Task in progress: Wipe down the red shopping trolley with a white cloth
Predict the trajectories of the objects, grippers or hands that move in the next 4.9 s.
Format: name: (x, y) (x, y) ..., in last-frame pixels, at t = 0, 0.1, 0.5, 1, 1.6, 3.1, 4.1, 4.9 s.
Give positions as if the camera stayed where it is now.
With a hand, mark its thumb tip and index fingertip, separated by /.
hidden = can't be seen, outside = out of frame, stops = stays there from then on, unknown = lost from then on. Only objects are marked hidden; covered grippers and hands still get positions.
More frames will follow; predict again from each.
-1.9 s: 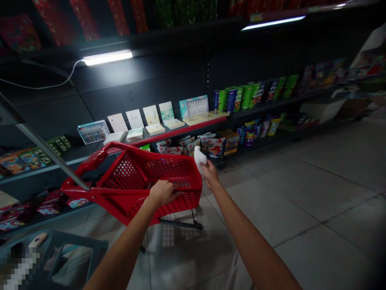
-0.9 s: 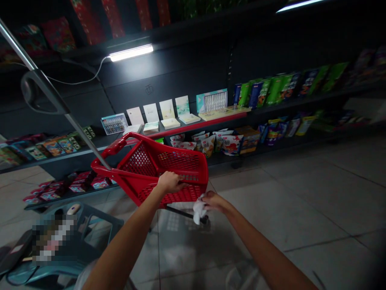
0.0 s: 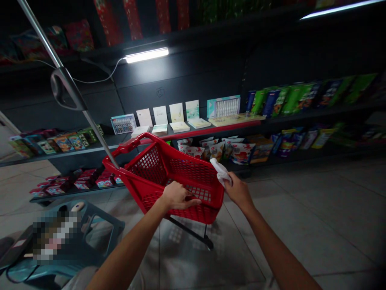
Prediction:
red shopping trolley: (174, 179) (176, 182) (185, 190) (186, 195) (178, 197) (177, 197) (180, 195) (181, 195)
white cloth: (220, 171) (223, 171) (220, 173) (216, 179) (201, 177) (186, 150) (175, 152) (185, 170)
left hand: (200, 202)/(187, 201) (199, 207)/(187, 204) (194, 218)/(183, 215) (171, 206)/(174, 186) (151, 208)/(156, 186) (154, 199)/(151, 178) (158, 199)/(157, 179) (157, 197)/(156, 179)
right hand: (225, 180)/(223, 175) (227, 179)/(225, 175) (230, 178)/(225, 175) (224, 186)/(220, 184) (208, 185)/(203, 180) (191, 158)/(194, 149) (182, 157)/(183, 152) (187, 168)/(188, 164)

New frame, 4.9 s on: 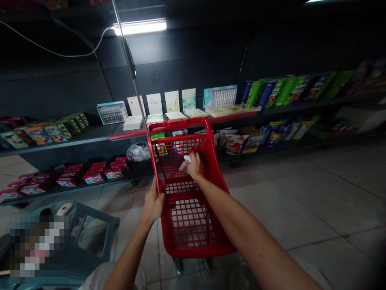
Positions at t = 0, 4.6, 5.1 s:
white cloth: (185, 163) hidden (185, 234)

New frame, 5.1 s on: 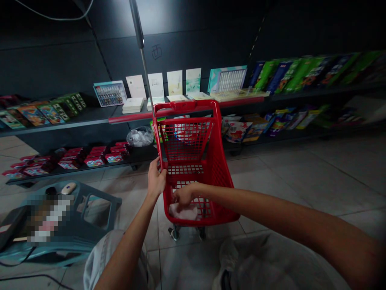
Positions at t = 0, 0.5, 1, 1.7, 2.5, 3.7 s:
red shopping trolley: (192, 168) (190, 169) (190, 169) (187, 157) (188, 155) (191, 152)
white cloth: (184, 211) (212, 208) (209, 148) (186, 185) (210, 165) (176, 188)
left hand: (164, 170)/(162, 156) (162, 172)/(163, 154) (163, 169)/(161, 154) (205, 197)/(197, 179) (183, 184)/(178, 190) (177, 178)/(173, 183)
right hand: (178, 214)/(178, 211) (208, 205)/(204, 202) (211, 150)/(209, 145) (196, 186)/(189, 189) (209, 170)/(209, 158) (171, 204)/(167, 195)

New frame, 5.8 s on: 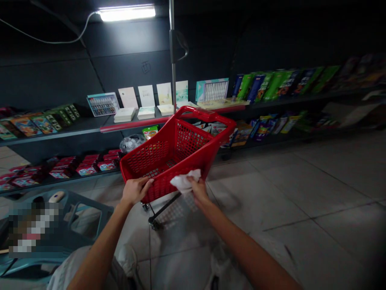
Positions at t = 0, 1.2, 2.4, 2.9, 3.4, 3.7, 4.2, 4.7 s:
red shopping trolley: (174, 157) (170, 155) (157, 162) (157, 160) (156, 161) (151, 163) (151, 156) (151, 167)
white cloth: (184, 180) (180, 185) (182, 164) (179, 154) (176, 146) (212, 150) (160, 181) (208, 139)
left hand: (152, 181)/(146, 189) (153, 174)/(150, 173) (180, 188)/(182, 173) (179, 191)/(169, 188) (157, 194)/(151, 192) (150, 195)/(147, 192) (132, 191)/(139, 184) (108, 184)/(117, 191)
right hand: (189, 178)/(191, 176) (183, 178)/(183, 178) (184, 176)/(178, 168) unknown

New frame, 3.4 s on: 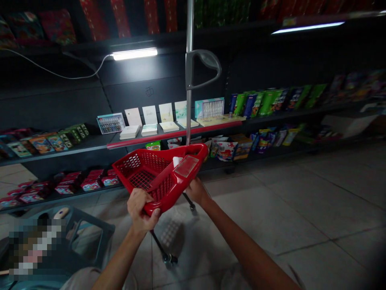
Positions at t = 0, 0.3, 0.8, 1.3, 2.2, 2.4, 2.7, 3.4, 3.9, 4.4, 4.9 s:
red shopping trolley: (158, 177) (154, 179) (153, 173) (153, 182) (139, 183) (138, 179) (135, 180) (149, 177) (157, 183) stops
white cloth: (177, 162) (210, 166) (161, 196) (205, 156) (207, 141) (180, 125) (175, 153) (151, 189) (173, 180) (172, 182) (208, 180)
left hand: (159, 208)/(154, 206) (152, 209)/(150, 206) (137, 205)/(143, 199) (115, 199)/(122, 206) (136, 202)/(141, 185) (162, 200)/(164, 184) (149, 195)/(151, 191) (106, 200)/(119, 196) (78, 199)/(88, 192) (148, 190)/(146, 189) (145, 186)/(144, 185)
right hand: (184, 181)/(178, 175) (214, 172)/(210, 158) (162, 217)/(143, 208) (206, 166)/(196, 160) (216, 133)/(212, 130) (199, 110)/(181, 111) (180, 137)/(170, 141) (156, 193)/(152, 184) (172, 183)/(171, 180) (174, 187)/(169, 180) (209, 178)/(214, 172)

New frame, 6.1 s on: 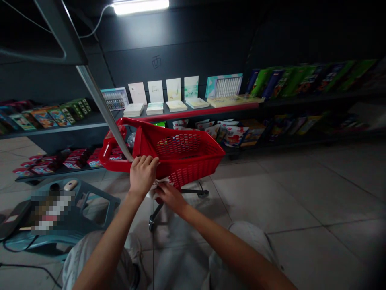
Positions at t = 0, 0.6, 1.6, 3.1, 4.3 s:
red shopping trolley: (169, 156) (167, 160) (168, 158) (166, 160) (157, 161)
white cloth: (156, 189) (199, 166) hidden hidden (204, 156)
left hand: (159, 164)/(159, 161) (158, 163)/(159, 161) (160, 164)/(160, 161) (155, 162)/(153, 166) (183, 183)/(175, 183)
right hand: (158, 194)/(155, 190) (207, 169)/(203, 165) unknown

